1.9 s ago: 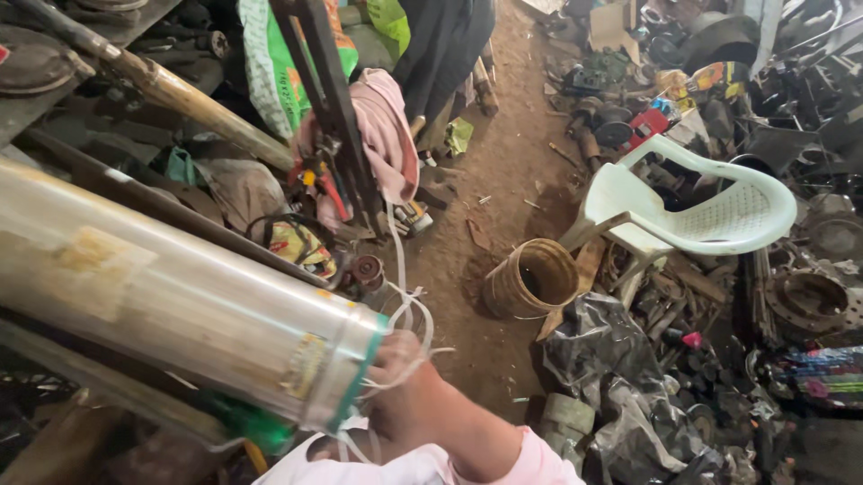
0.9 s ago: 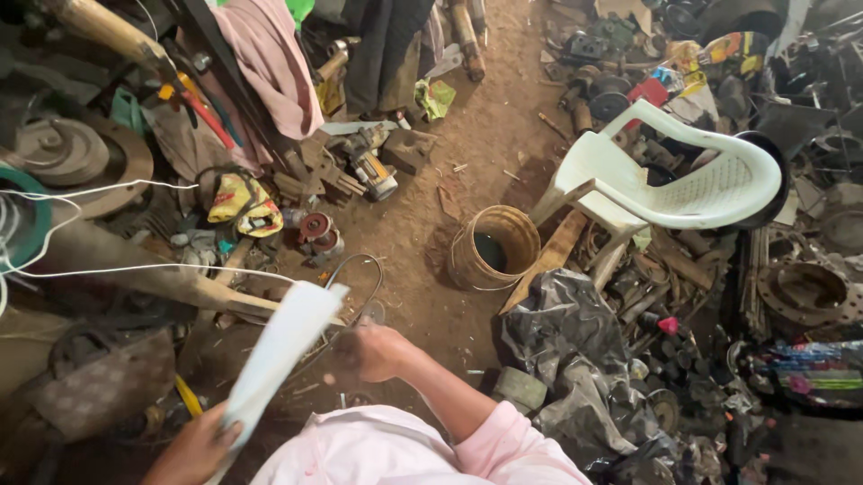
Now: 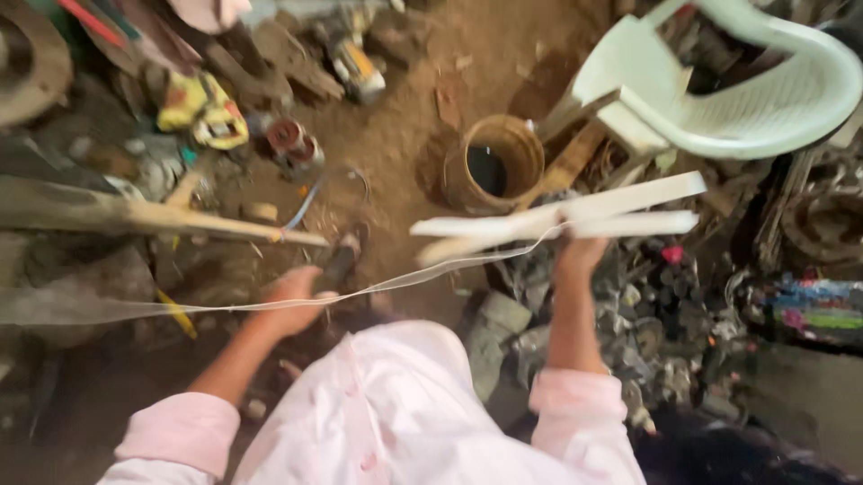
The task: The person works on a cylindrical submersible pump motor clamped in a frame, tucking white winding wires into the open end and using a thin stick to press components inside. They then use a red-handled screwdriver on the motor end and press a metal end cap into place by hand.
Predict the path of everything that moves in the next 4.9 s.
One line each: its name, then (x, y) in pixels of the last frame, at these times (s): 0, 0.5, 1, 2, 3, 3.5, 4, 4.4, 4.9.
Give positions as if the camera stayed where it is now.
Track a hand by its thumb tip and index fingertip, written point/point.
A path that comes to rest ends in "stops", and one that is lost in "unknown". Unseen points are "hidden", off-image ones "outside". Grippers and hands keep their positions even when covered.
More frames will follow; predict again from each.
white plastic insulation strips: (566, 222) (587, 163) hidden hidden hidden hidden (438, 222) stops
bundle of white winding wires: (81, 313) outside outside outside outside outside outside stops
left hand: (331, 302)/(312, 271) (227, 433)/(203, 441) (136, 386)/(121, 390) outside unknown
right hand: (564, 211)/(574, 206) (586, 146)/(624, 144) (473, 144)/(504, 132) outside outside (84, 333)/(49, 313) (103, 345)/(61, 325) (63, 322)/(3, 312) outside

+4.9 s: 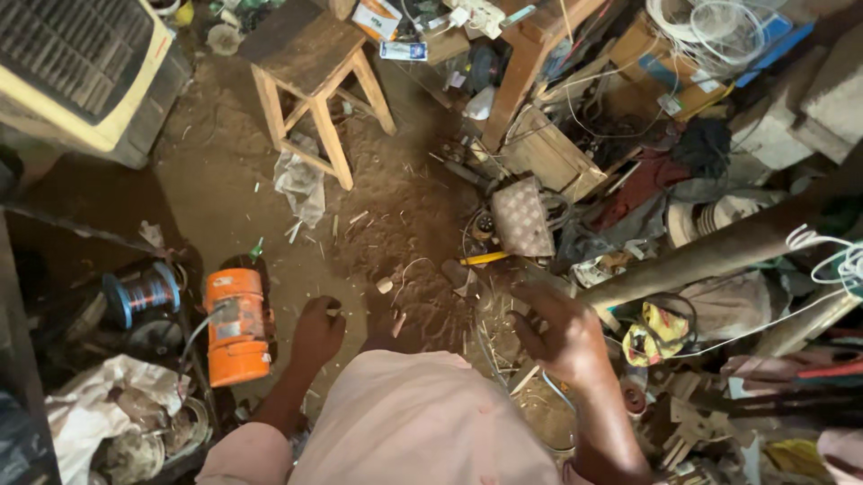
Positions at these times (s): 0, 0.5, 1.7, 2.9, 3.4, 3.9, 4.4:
thin wooden stick: hidden hidden (585, 207) (618, 346) outside outside outside
bundle of white winding wires: (843, 263) (843, 263) (843, 263) (843, 263) (843, 263) (862, 265) (858, 269)
left hand: (341, 315)/(336, 303) (500, 179)/(496, 175) (514, 277)/(511, 282) (659, 223)/(666, 228) (694, 292)/(689, 303) (741, 340)/(733, 345) (696, 338)/(687, 341)
right hand: (517, 319)/(516, 293) (540, 329)/(546, 306) (591, 222)/(615, 211) (613, 347)/(625, 358) (682, 453)/(715, 433) outside outside

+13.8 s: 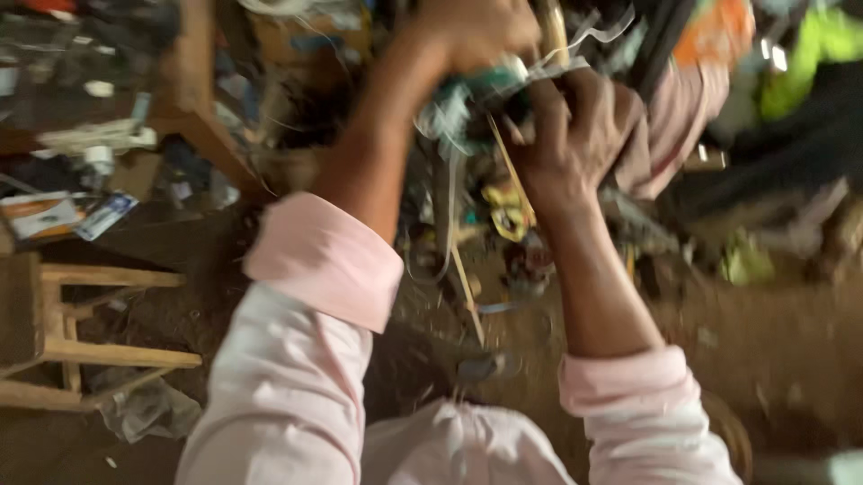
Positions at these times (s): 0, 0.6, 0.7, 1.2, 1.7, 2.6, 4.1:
thin wooden stick: (510, 164) (526, 139) (533, 138) (485, 184) (620, 307) (626, 341) (561, 314)
steel cylindrical pump motor with green rim: hidden (469, 24) (468, 22) (483, 29) (466, 24) (464, 33) (459, 54)
bundle of white winding wires: hidden (479, 133) (487, 140) (497, 143) (474, 123) (465, 119) (483, 114)
right hand: (501, 113)/(525, 79) (530, 79)/(534, 54) (527, 88)/(535, 60) (493, 201)/(497, 202) (638, 320)/(647, 322) (640, 347)/(651, 356) (572, 314)/(585, 314)

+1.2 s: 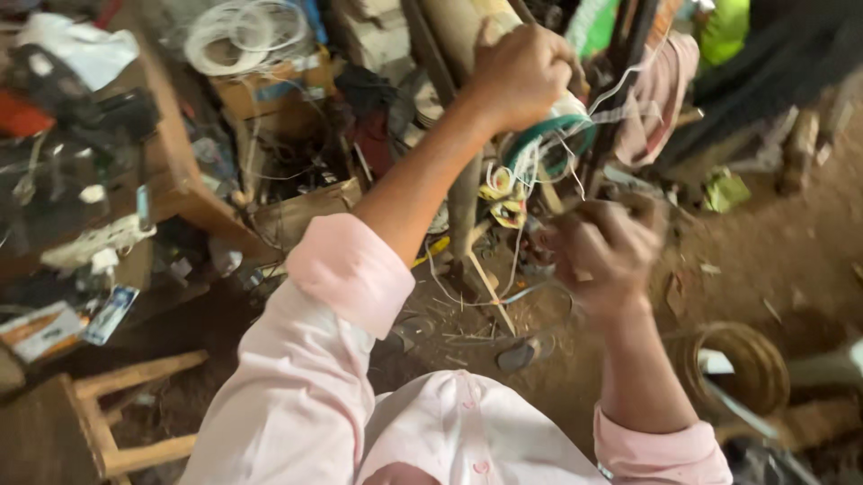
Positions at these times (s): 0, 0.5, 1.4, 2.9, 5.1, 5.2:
thin wooden stick: (556, 205) (709, 284) (690, 304) (628, 297) (607, 317) (608, 313)
steel cylindrical pump motor with green rim: (499, 61) (502, 67) (488, 70) (481, 87) hidden hidden
bundle of white winding wires: (533, 159) (525, 151) (501, 145) (512, 135) hidden (558, 132)
left hand: (556, 71)/(568, 90) (508, 142)/(472, 122) (469, 111)/(459, 70) (542, 180)/(500, 173) unknown
right hand: (565, 218)/(573, 219) (732, 292)/(736, 291) (705, 307)/(716, 312) (639, 294)/(650, 291) (619, 321)/(635, 318) (619, 310)/(634, 307)

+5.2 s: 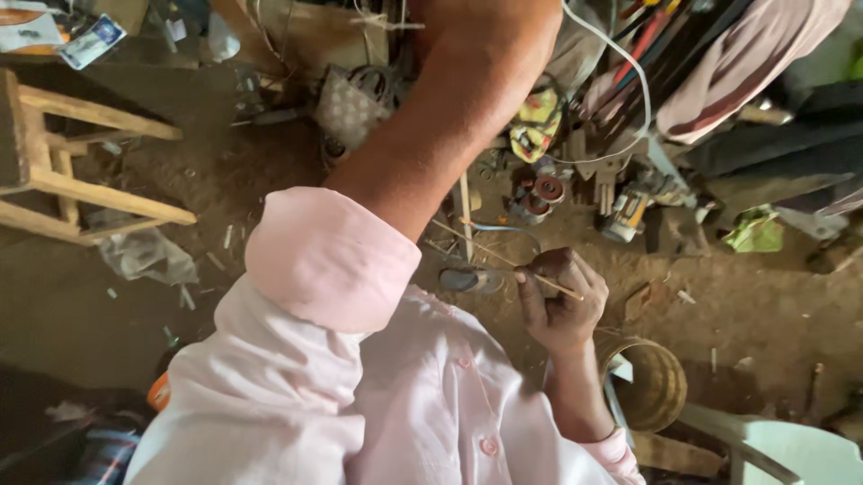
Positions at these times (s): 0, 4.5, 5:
thin wooden stick: (508, 260) (528, 110) (532, 132)
right hand: (522, 263)/(538, 267) (518, 8)/outside (513, 27)/(519, 9)

